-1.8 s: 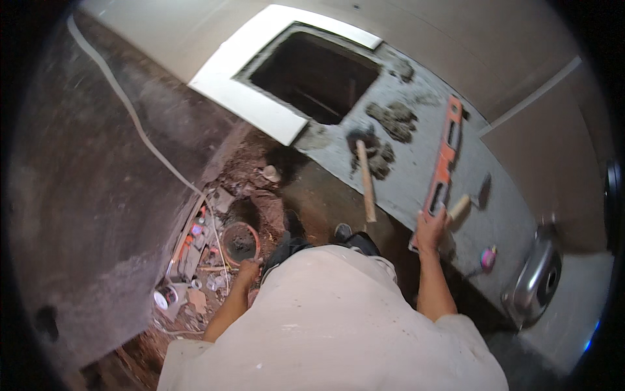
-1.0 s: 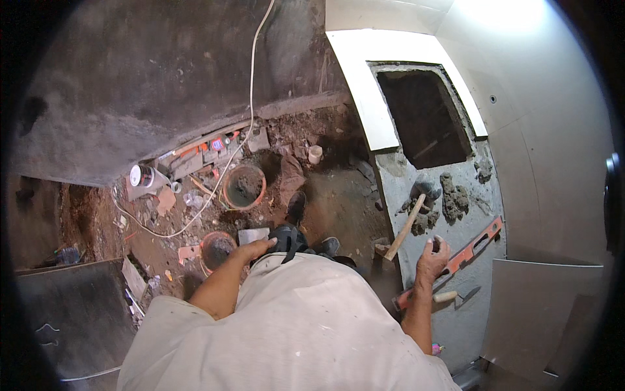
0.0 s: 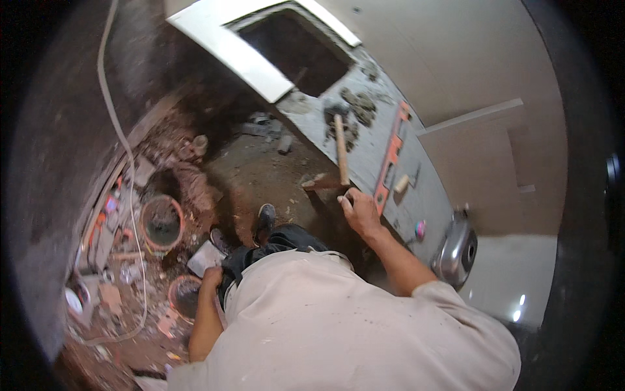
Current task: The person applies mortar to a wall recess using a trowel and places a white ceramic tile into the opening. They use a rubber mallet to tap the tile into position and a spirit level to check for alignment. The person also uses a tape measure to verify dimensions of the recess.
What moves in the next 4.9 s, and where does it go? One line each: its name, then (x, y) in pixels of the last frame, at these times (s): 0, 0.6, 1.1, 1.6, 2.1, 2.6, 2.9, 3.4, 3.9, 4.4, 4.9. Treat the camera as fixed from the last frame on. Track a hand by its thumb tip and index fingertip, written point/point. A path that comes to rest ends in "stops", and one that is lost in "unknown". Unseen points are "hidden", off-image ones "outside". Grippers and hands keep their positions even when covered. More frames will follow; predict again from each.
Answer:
pink and teal tape measure: (421, 230) (421, 230) (435, 211) (254, 198) (221, 185) (220, 145) (222, 139) (240, 126) (243, 123) (194, 112) (170, 75)
left hand: (222, 272)/(222, 272) (187, 280)/(191, 283) (242, 229)/(240, 222) (261, 184)/(282, 188) (252, 183)/(257, 180) (262, 139)/(265, 139) (264, 129)/(266, 128) (274, 111)/(278, 108) (277, 106)/(281, 107) (227, 90)/(235, 91) (181, 62)/(187, 63)
right hand: (347, 200)/(351, 201) (412, 227)/(422, 226) (425, 206)/(432, 206) (272, 201)/(271, 193) (251, 170)/(252, 173) (273, 106)/(277, 112) (279, 96)/(282, 95) (280, 93)/(283, 93) (280, 93)/(283, 92) (289, 185)/(294, 187) (307, 230)/(312, 223)

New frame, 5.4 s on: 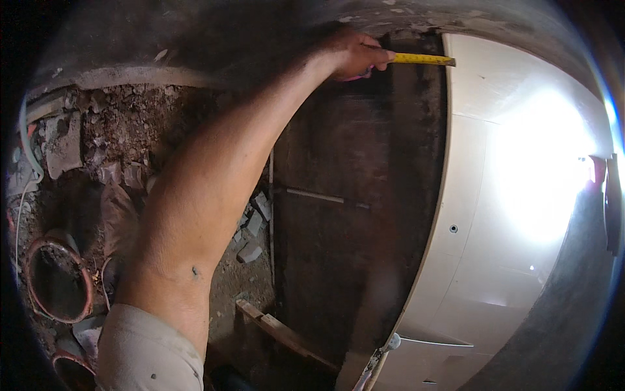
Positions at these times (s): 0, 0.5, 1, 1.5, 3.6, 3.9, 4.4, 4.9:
orange and grey spirit level: (367, 373) (367, 373) (367, 373) (367, 373) (439, 373) (440, 370) (430, 317) (416, 321)
pink and teal tape measure: (365, 66) (384, 81) (230, 160) (215, 383) (355, 387) stops
left hand: (397, 57)/(381, 66) (404, 68)/(390, 74) (275, 116)/(274, 113) outside (515, 308)/(505, 270) (481, 364)/(487, 339) (415, 386)/(416, 348) (376, 364)/(386, 342)
right hand: outside outside outside outside outside/(447, 388) (472, 383)/(463, 364) (432, 321)/(426, 319) (429, 330)/(426, 327)

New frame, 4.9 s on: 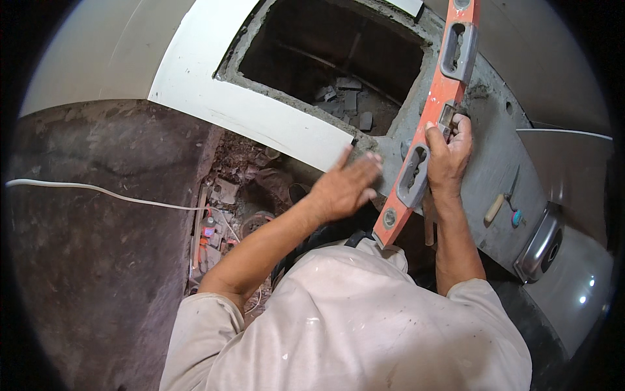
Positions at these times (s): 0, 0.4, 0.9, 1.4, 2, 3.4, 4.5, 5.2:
orange and grey spirit level: (436, 112) (387, 96) (373, 67) (370, 65) (370, 65) (373, 60) (399, 73) (523, 257)
left hand: (370, 191)/(373, 163) (341, 208)/(320, 184) (323, 186)/(315, 168) (282, 191)/(273, 183) (277, 277)/(274, 283) (316, 185)/(307, 165) (312, 204)/(306, 184) (264, 237)/(265, 238)
right hand: (432, 126)/(440, 119) (386, 101)/(396, 97) (361, 69)/(383, 66) (426, 78)/(429, 79) (439, 81)/(438, 81) (393, 25)/(389, 37) (418, 34)/(421, 39) (538, 228)/(551, 233)

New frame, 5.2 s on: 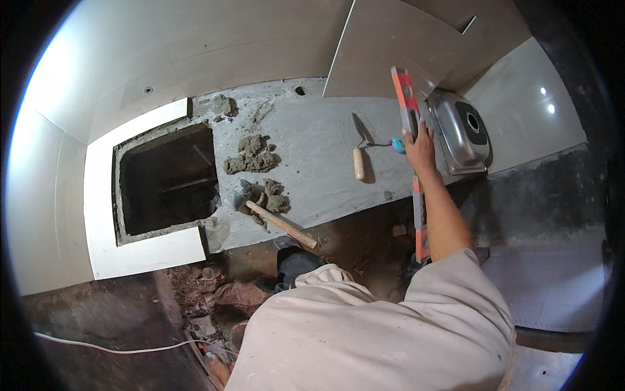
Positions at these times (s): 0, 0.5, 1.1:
orange and grey spirit level: (417, 164) (426, 147) (419, 137)
left hand: (223, 334)/(226, 334) (293, 346)/(296, 347) (324, 329)/(323, 329)
right hand: (404, 130)/(423, 117) (418, 141)/(424, 138) (364, 145)/(364, 137)

